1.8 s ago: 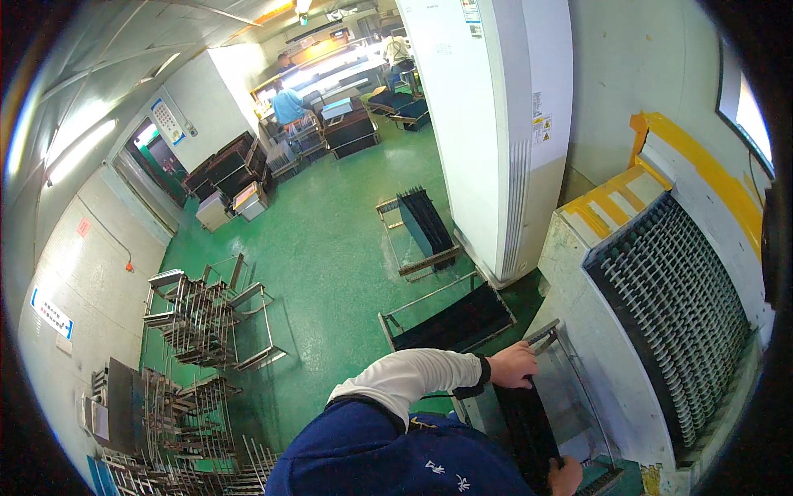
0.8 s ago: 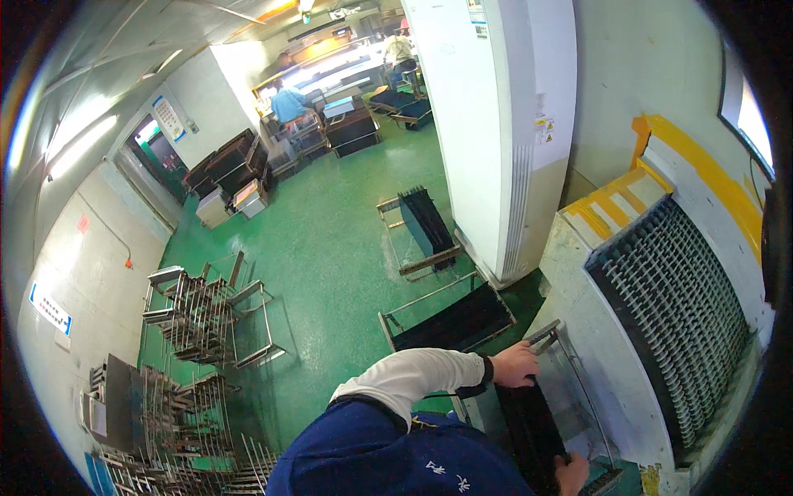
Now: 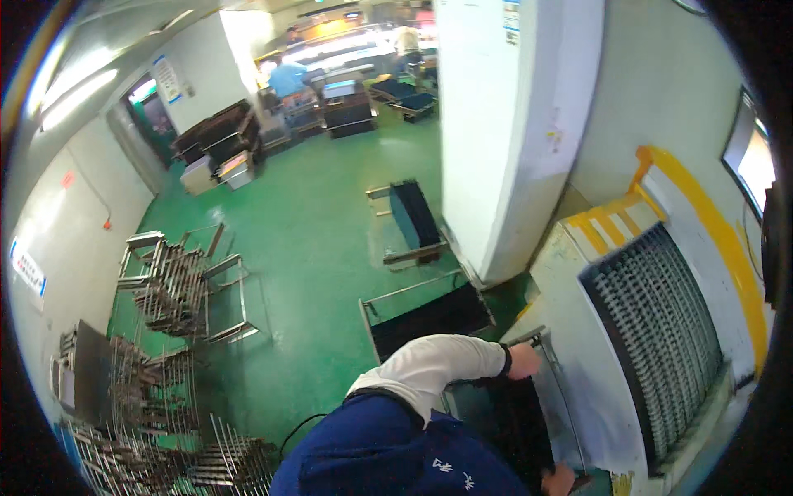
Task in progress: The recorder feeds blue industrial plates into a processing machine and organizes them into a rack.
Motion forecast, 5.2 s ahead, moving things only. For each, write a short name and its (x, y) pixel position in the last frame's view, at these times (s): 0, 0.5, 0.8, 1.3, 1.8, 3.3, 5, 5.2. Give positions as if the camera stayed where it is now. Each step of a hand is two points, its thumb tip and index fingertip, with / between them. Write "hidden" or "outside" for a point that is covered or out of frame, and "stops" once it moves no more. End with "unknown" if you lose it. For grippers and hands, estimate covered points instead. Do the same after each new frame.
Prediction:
blue rectangular plate: (529, 424) (625, 411) (709, 365) (713, 322) (690, 334) (693, 314) (706, 338) (706, 338)
left hand: (519, 373)/(521, 370) (563, 348)/(565, 341) (673, 271)/(687, 268) (648, 276)/(663, 277) (594, 327)/(616, 312) (527, 411)/(531, 406) (502, 407)/(504, 393) (503, 407)/(504, 394)
right hand: (543, 470)/(557, 461) (603, 487)/(612, 485) unknown

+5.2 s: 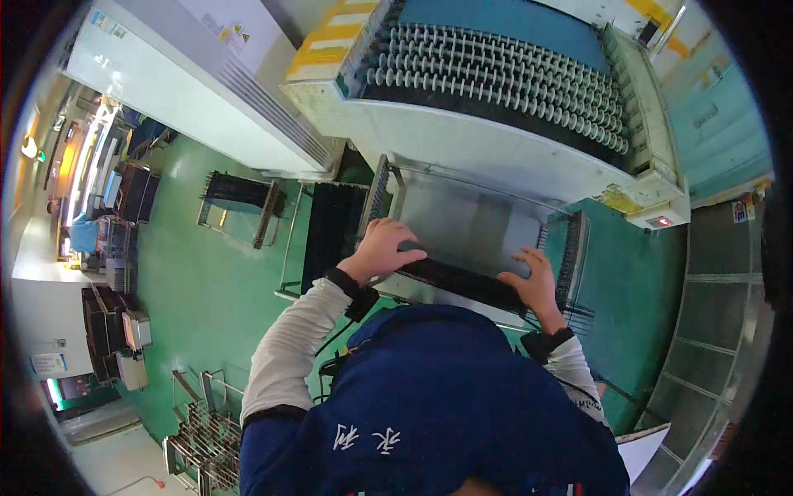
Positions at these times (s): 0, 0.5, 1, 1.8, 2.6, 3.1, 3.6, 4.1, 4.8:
blue rectangular plate: hidden hidden (459, 245) (482, 244) (652, 178) (538, 70) (525, 78) (524, 64) (491, 56)
left hand: (421, 257)/(411, 244) (421, 256)/(411, 239) (431, 230)/(415, 221) (389, 217)/(385, 213) (258, 109)/(268, 82) (383, 83)/(398, 71) (399, 141)/(418, 110) (417, 133)/(423, 96) (384, 254)/(379, 233)
right hand: (504, 277)/(517, 258) (502, 274)/(512, 253) (504, 252)/(515, 248) (547, 264)/(548, 259) (712, 262)/(720, 250) (621, 152)/(616, 129) (582, 180)/(586, 143) (570, 168)/(588, 131) (510, 265)/(512, 242)

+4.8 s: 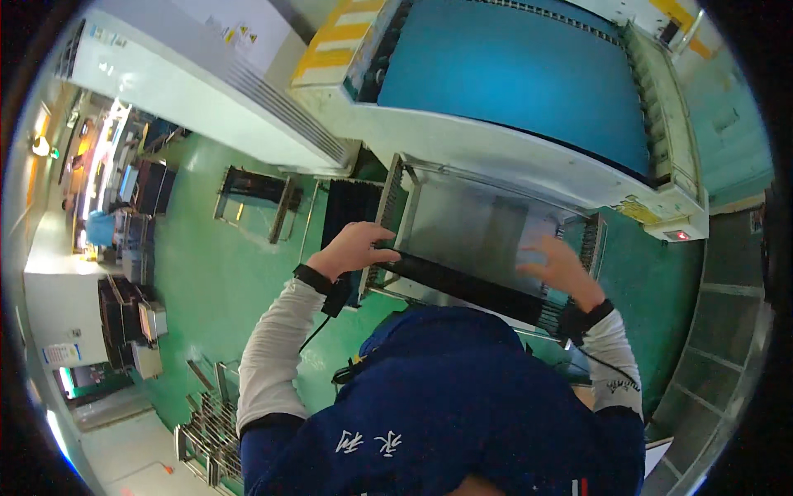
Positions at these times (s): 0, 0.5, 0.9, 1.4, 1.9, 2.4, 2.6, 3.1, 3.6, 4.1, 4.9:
blue rectangular plate: hidden hidden (467, 266) (470, 266) (478, 267) (479, 264) (485, 260) (490, 261) (479, 261) stops
left hand: (394, 258)/(391, 237) (415, 256)/(405, 243) (422, 251)/(410, 237) (426, 253)/(412, 241) (430, 251)/(412, 249) (435, 252)/(416, 248) (439, 244)/(422, 237) (440, 250)/(423, 241) (428, 254)/(420, 242) stops
right hand: (520, 272)/(525, 248) (514, 281)/(516, 279) (515, 276)/(519, 273) (518, 276)/(525, 274) (522, 279)/(526, 276) (525, 279)/(529, 282) (532, 279)/(540, 281) (540, 285)/(545, 278) (534, 284)/(531, 273) (522, 281)/(527, 271) (521, 284)/(525, 274)

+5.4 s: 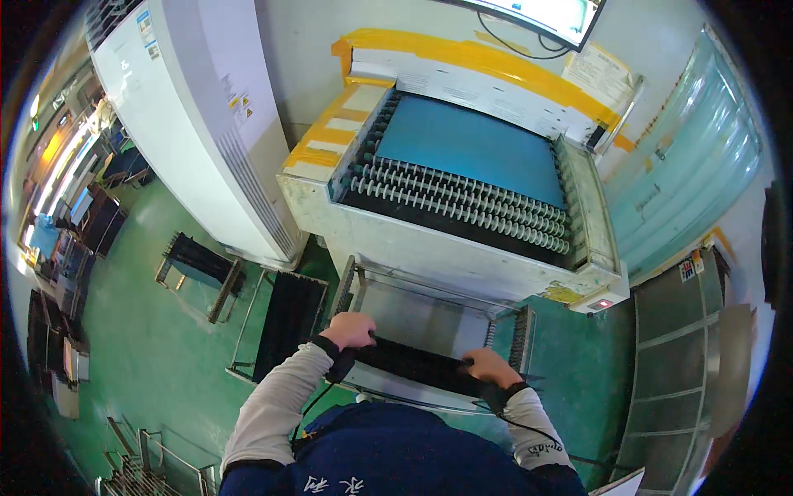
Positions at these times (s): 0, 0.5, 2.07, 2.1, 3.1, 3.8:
blue rectangular plate: (419, 352) (420, 351) (431, 341) stops
right hand: (459, 371)/(463, 362) (465, 370)/(461, 360) (474, 361)/(472, 349) (473, 361)/(470, 348) (475, 361)/(472, 350) (484, 359)/(474, 346)

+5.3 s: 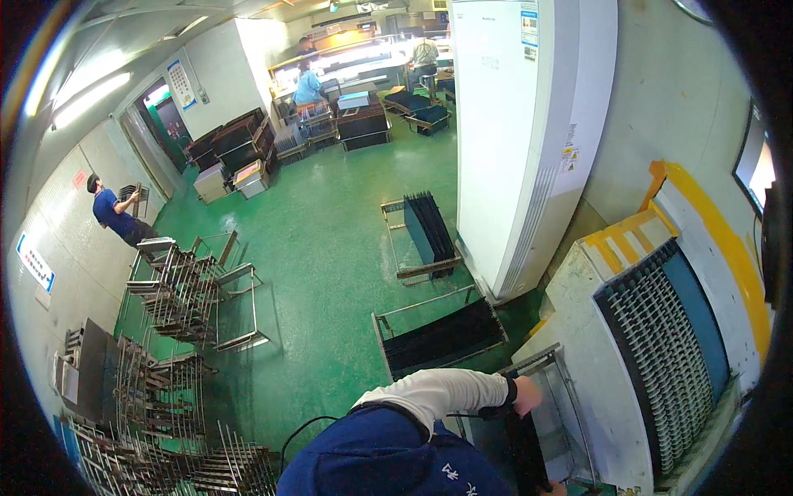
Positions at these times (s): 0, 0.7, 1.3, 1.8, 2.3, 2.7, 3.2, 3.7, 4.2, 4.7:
blue rectangular plate: (535, 446) (536, 448) (533, 445) (525, 450) (539, 455) hidden (719, 381) (696, 366) (698, 348) (707, 341)
left hand: (516, 417)/(521, 407) (517, 413)/(521, 407) (520, 408)/(524, 405) (523, 412)/(528, 405) (550, 404)/(558, 395) (628, 358)/(637, 356) (642, 331)/(659, 333) (596, 356)/(623, 340) (617, 356)/(634, 323) (598, 385)/(619, 365)
right hand: (541, 493)/(542, 485) (540, 492)/(543, 483) (542, 489)/(549, 482) (543, 492)/(555, 484) outside/(586, 493) unknown

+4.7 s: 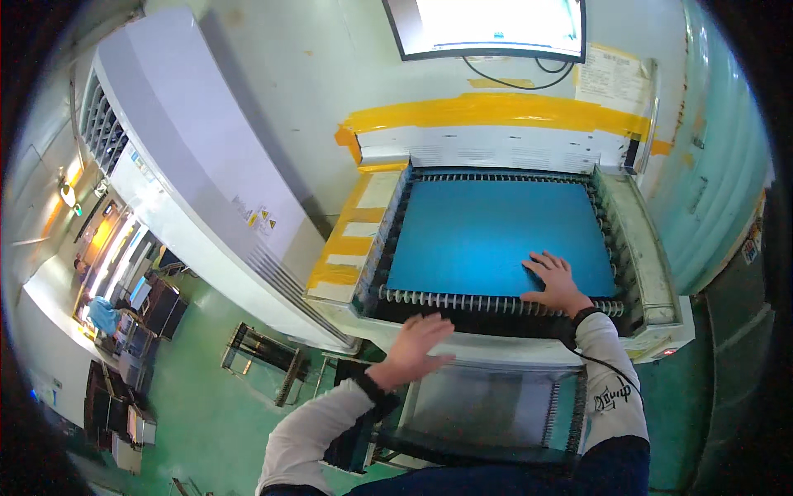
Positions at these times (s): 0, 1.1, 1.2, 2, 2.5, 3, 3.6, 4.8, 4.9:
blue rectangular plate: (498, 236) (460, 278) stops
left hand: (450, 359)/(451, 327) (433, 428)/(424, 427) (434, 426)/(424, 425) (443, 426)/(428, 424) (444, 426)/(433, 418) stops
right hand: (523, 301)/(526, 264) (495, 423)/(492, 407) (493, 434)/(492, 422) (494, 438)/(498, 429) (498, 429)/(507, 422) (500, 429)/(507, 423) (488, 443)/(497, 433) (503, 432)/(509, 419) (503, 431)/(510, 419)

